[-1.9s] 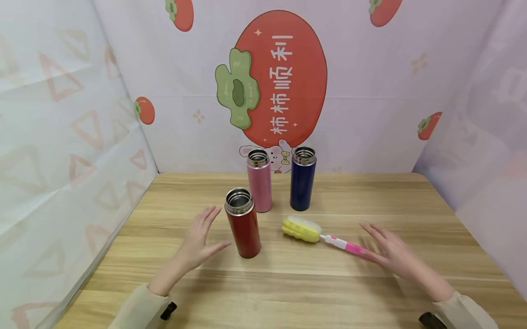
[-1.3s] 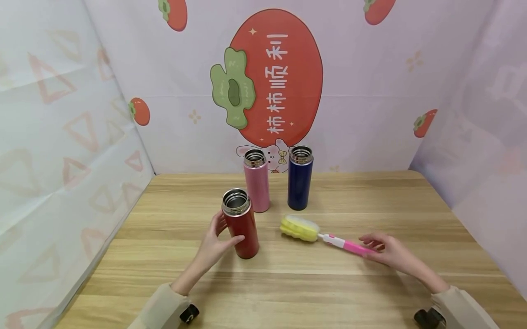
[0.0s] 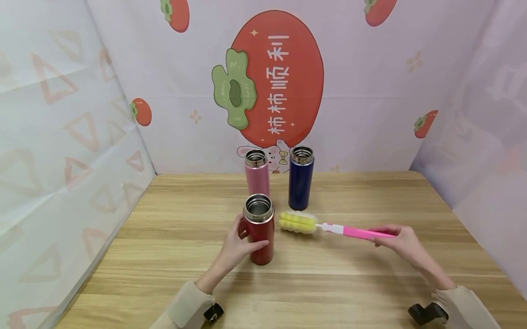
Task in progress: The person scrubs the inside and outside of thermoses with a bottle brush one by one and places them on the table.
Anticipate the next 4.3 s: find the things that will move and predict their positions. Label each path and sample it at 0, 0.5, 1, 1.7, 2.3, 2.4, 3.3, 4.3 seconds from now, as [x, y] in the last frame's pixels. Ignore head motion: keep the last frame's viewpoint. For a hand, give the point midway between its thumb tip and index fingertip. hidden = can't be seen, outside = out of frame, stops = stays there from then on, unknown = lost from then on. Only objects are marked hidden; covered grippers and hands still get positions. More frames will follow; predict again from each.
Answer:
red thermos: [260, 231] [274, 234] [281, 234] stops
pink-handled yellow sponge bottle brush: [338, 229] [340, 216] [339, 209] [350, 186] [358, 174] [358, 173] [336, 148] [282, 140]
left hand: [260, 228] [274, 230] [282, 229] stops
right hand: [373, 235] [378, 216] [377, 204] [402, 178] [417, 165] [416, 162] [382, 105] [282, 95]

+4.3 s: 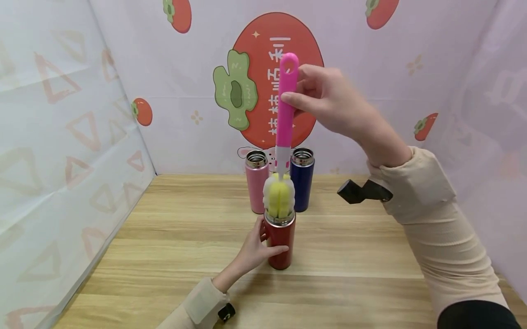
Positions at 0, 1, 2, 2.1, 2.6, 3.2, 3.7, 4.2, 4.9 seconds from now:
red thermos: [280, 237] [280, 237] [280, 237] [280, 237] [278, 235] [266, 233] [260, 235] [250, 238] [244, 240]
pink-handled yellow sponge bottle brush: [284, 142] [277, 169] [278, 207] [278, 210] [286, 210] [296, 217] [303, 220] [321, 216] [330, 213]
left hand: [281, 231] [282, 231] [280, 232] [280, 231] [280, 230] [271, 236] [267, 236] [257, 238] [255, 239]
right hand: [284, 97] [273, 131] unknown

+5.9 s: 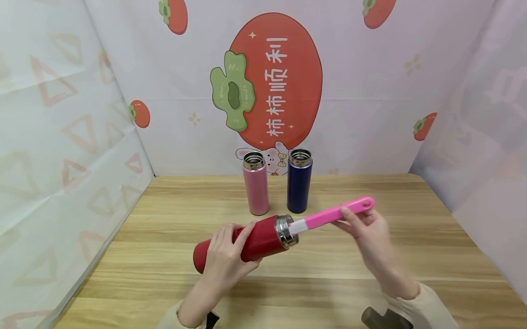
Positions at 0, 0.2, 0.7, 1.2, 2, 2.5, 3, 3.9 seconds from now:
pink-handled yellow sponge bottle brush: [296, 228] [297, 228] [300, 225] [322, 220] [323, 218] [312, 223] stops
right hand: [347, 211] [335, 217] [354, 210] [375, 202] [375, 200] [363, 207] unknown

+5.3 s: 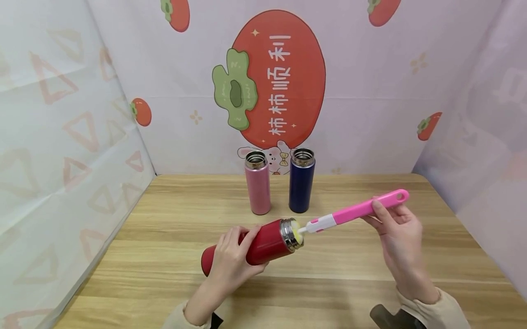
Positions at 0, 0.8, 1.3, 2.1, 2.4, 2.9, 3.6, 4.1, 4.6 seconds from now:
red thermos: [253, 247] [262, 249] [259, 248] [254, 250] [249, 250] [248, 251] [241, 251] [233, 251] [236, 252]
pink-handled yellow sponge bottle brush: [325, 222] [305, 233] [307, 231] [325, 228] [333, 224] [340, 221] [350, 218] [377, 212] [361, 201]
left hand: [264, 245] [273, 249] [269, 249] [264, 251] [260, 251] [258, 251] [253, 251] [244, 250] [245, 251]
right hand: [376, 201] [341, 220] [361, 212] [380, 206] [386, 204] [396, 200] [406, 198] [437, 195] [415, 190]

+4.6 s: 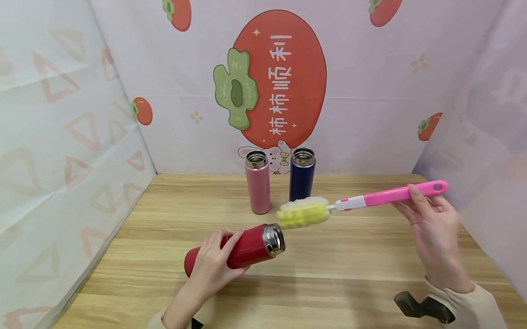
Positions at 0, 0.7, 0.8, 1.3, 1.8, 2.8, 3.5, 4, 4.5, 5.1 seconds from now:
red thermos: [236, 250] [240, 251] [241, 251] [241, 249] [237, 245] [242, 245] [245, 244] [253, 243] [260, 246] [259, 242]
pink-handled yellow sponge bottle brush: [361, 201] [348, 200] [349, 200] [349, 207] [354, 224] [360, 216] [357, 218] [349, 204] [337, 186] [327, 205]
left hand: [245, 250] [251, 250] [251, 250] [251, 247] [247, 244] [248, 246] [244, 231] [245, 220] [249, 219] [247, 216]
right hand: [415, 190] [407, 189] [407, 189] [410, 193] [409, 200] [414, 199] [407, 199] [401, 184] [390, 170] [373, 185]

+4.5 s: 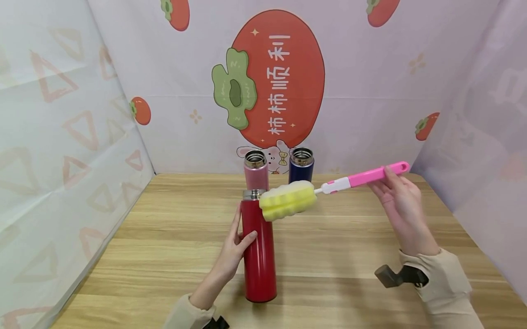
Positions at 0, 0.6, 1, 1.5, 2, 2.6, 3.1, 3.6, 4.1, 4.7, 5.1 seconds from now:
pink-handled yellow sponge bottle brush: [335, 186] [326, 204] [321, 224] [317, 237] [321, 209] [331, 185] [334, 182] [326, 196] [319, 228] [316, 232] [319, 204]
right hand: [388, 170] [371, 184] [359, 195] [354, 202] [364, 184] [382, 172] [385, 170] [374, 179] [357, 195] [352, 196] [361, 178]

